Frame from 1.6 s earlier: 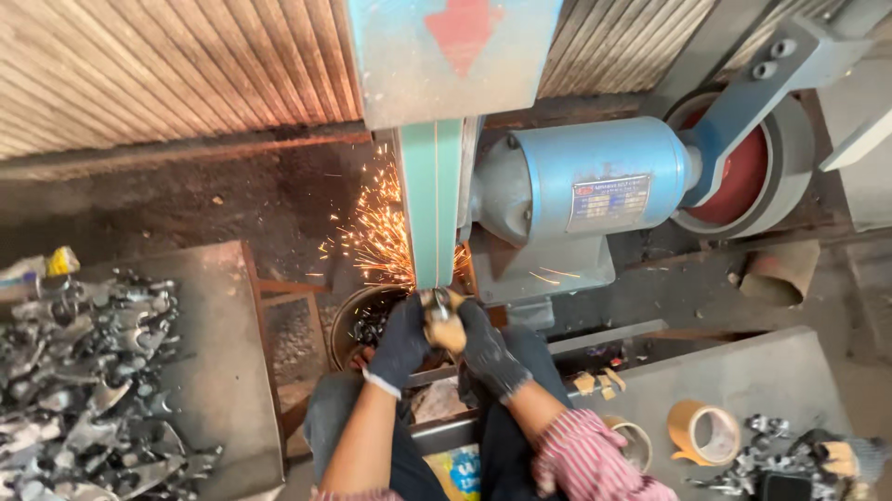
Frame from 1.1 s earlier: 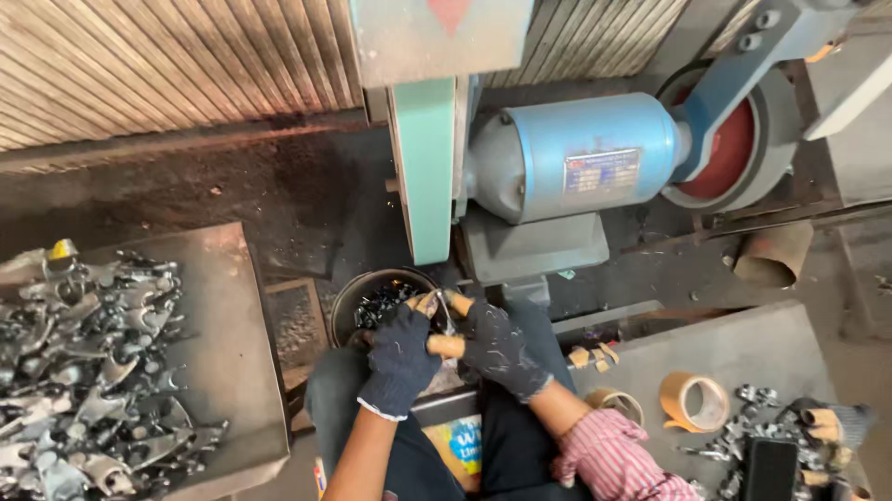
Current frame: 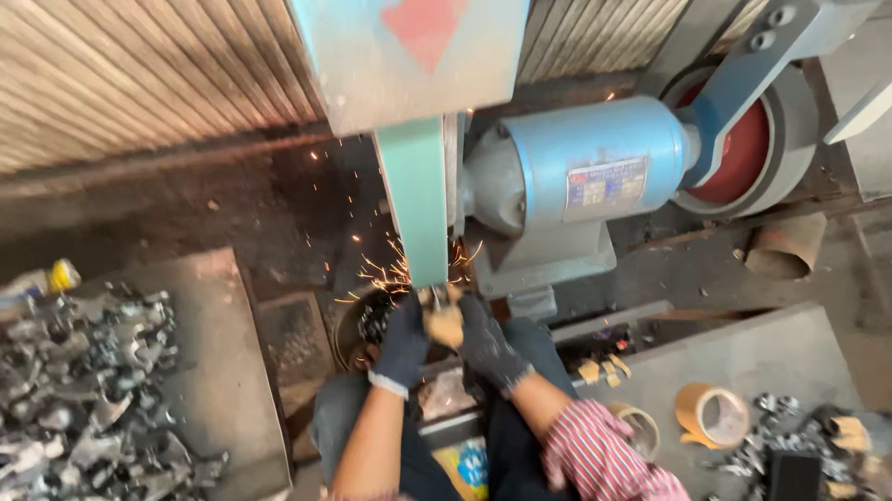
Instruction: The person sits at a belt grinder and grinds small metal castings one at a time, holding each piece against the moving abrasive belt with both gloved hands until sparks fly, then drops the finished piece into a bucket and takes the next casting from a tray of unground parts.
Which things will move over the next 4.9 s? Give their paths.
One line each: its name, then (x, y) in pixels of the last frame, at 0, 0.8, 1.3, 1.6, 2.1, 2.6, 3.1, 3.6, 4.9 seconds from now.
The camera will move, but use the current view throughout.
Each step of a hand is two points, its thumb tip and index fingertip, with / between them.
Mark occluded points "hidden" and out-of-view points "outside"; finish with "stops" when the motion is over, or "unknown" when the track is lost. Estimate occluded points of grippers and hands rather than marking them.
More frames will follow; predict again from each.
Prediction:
small forked metal casting: (439, 298) (429, 281) (461, 267) (459, 278) hidden hidden hidden hidden hidden
small forked metal casting: hidden hidden hidden hidden (366, 367) (424, 284) (449, 276) (451, 277) (423, 286)
left hand: (440, 311)/(447, 296) (427, 286)/(421, 281) (476, 278)/(475, 272) (372, 354)/(377, 330) (358, 380)/(340, 359) (432, 302)/(426, 301) (439, 283)/(438, 279) (441, 279)/(441, 272) (429, 288)/(409, 295)
right hand: (429, 294)/(420, 287) (432, 284)/(429, 287) (470, 255)/(458, 262) (465, 296)/(460, 282) (400, 378)/(388, 361) (427, 310)/(417, 297) (457, 279)/(453, 276) (460, 276)/(451, 276) (441, 276)/(424, 275)

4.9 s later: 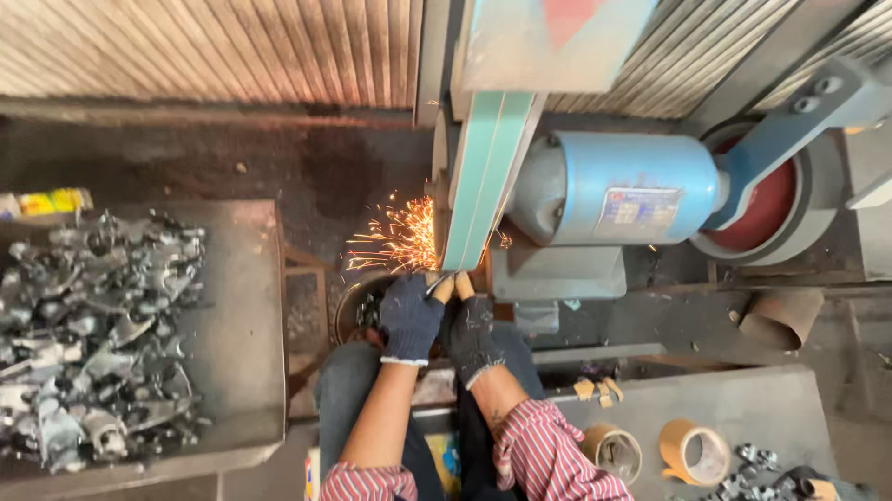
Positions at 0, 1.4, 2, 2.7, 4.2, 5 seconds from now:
small forked metal casting: (442, 280) (476, 274) (457, 312) (456, 291) (458, 305) (438, 273)
left hand: (447, 283)/(425, 286) (474, 278)/(466, 273) (461, 338)/(453, 312) (457, 294)/(465, 295) (446, 280)/(456, 285) (442, 284)/(434, 277)
right hand: (462, 274)/(445, 269) (487, 277)/(476, 270) (456, 335)/(458, 325) (447, 310)/(446, 291) (444, 312)/(437, 304) (448, 281)/(447, 280)

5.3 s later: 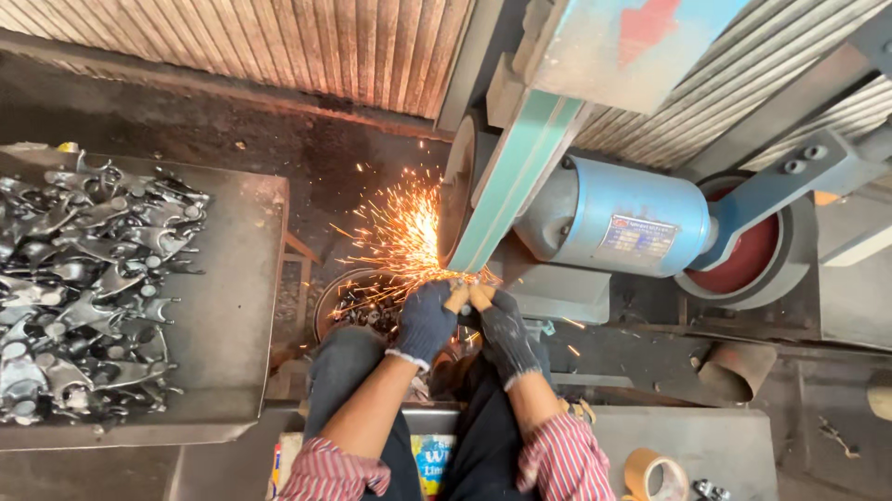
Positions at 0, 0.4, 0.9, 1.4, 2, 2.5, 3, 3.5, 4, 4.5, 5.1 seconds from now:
small forked metal casting: hidden hidden hidden (336, 327) (408, 347) (421, 288) (443, 280) (462, 294) (444, 284) (446, 284) (455, 281)
left hand: (462, 291)/(455, 291) (487, 293)/(484, 284) (177, 356)/(173, 358) (383, 353)/(377, 338) (417, 353)/(411, 351) (425, 292)/(427, 288) (442, 284)/(440, 282) (462, 314)/(458, 295) (435, 300)/(435, 288) (450, 294)/(444, 285) (447, 296)/(455, 293)
right hand: (473, 287)/(462, 291) (495, 267)/(479, 266) (392, 359)/(396, 330) (352, 348)/(343, 330) (429, 354)/(413, 335) (437, 282)/(426, 284) (453, 286)/(446, 282) (481, 303)/(483, 287) (443, 290)/(432, 290) (452, 286)/(450, 292) (449, 288)/(454, 287)

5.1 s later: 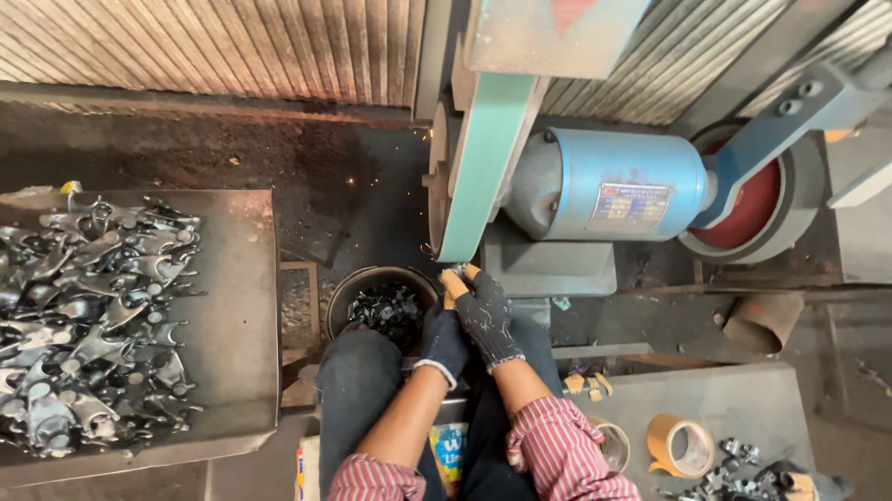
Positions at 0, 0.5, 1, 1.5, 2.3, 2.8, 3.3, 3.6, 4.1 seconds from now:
small forked metal casting: (457, 270) (448, 268) (470, 271) (455, 304) (447, 307) (451, 316) (452, 283) (448, 282) (455, 311)
left hand: (452, 287)/(460, 283) (442, 274)/(444, 272) (467, 274)/(461, 272) (453, 328)/(452, 302) (456, 314)/(455, 288) (456, 356)/(442, 299) (448, 284)/(458, 279) (447, 288)/(456, 280) (467, 338)/(470, 297)
right hand: (451, 278)/(457, 276) (458, 274)/(450, 275) (478, 271)/(468, 269) (455, 318)/(453, 310) (439, 294)/(435, 292) (451, 335)/(442, 318) (445, 306)/(440, 278) (441, 303)/(439, 289) (467, 293)/(453, 299)

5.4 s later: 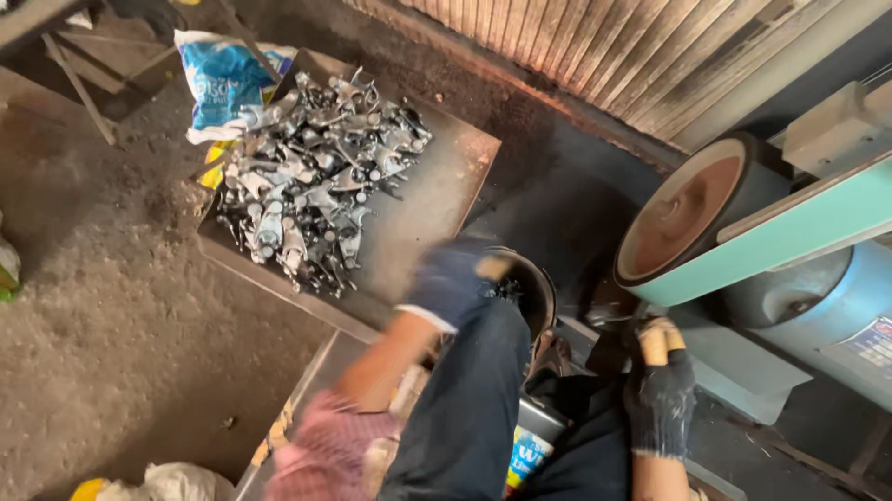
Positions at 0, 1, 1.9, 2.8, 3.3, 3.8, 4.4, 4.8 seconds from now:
small forked metal casting: hidden (580, 333) (605, 299) (611, 306) (615, 305) (624, 314) (620, 304) (637, 315)
left hand: (497, 275)/(494, 263) (581, 341)/(574, 334) (606, 305)/(601, 300) (601, 325)/(605, 310) (615, 319)/(603, 310) (609, 319)/(615, 322) (612, 301)/(607, 298) (630, 316)/(625, 311)
right hand: (631, 342)/(639, 322) (598, 345)/(581, 328) (621, 310)/(614, 303) (617, 315)/(606, 306) (623, 310)/(613, 306) (619, 314)/(621, 310) (626, 310)/(616, 304) (646, 320)/(631, 311)

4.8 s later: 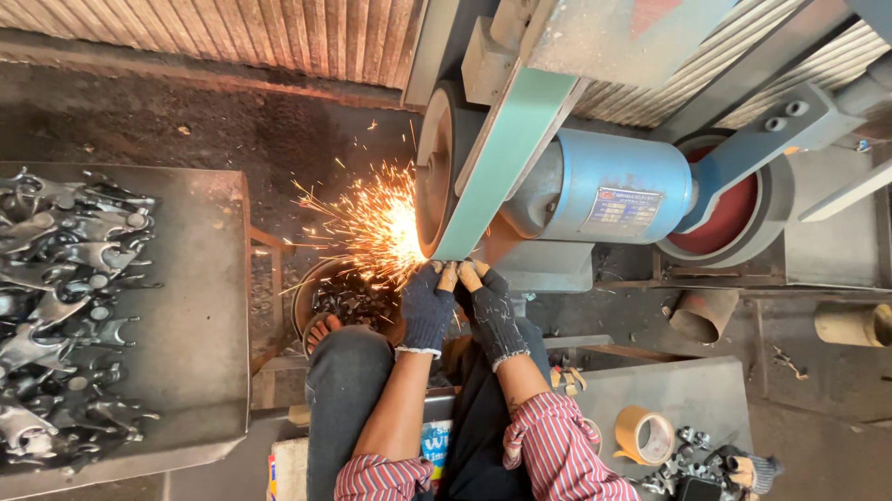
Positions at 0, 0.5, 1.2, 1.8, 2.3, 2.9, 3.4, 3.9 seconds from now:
small forked metal casting: (456, 263) (435, 306) (430, 288) (439, 312) (435, 273) (430, 272) (430, 274) (458, 270)
left hand: (451, 268)/(446, 264) (440, 331)/(435, 293) (429, 282)/(437, 275) (447, 356)/(430, 296) (428, 271)/(440, 269) (429, 274)/(439, 275) (427, 293)/(418, 276) (456, 287)/(448, 272)
right hand: (463, 265)/(451, 262) (434, 320)/(433, 314) (425, 299)/(417, 282) (435, 333)/(421, 318) (423, 291)/(418, 263) (420, 289)/(416, 277) (439, 281)/(431, 278) (467, 268)/(460, 263)

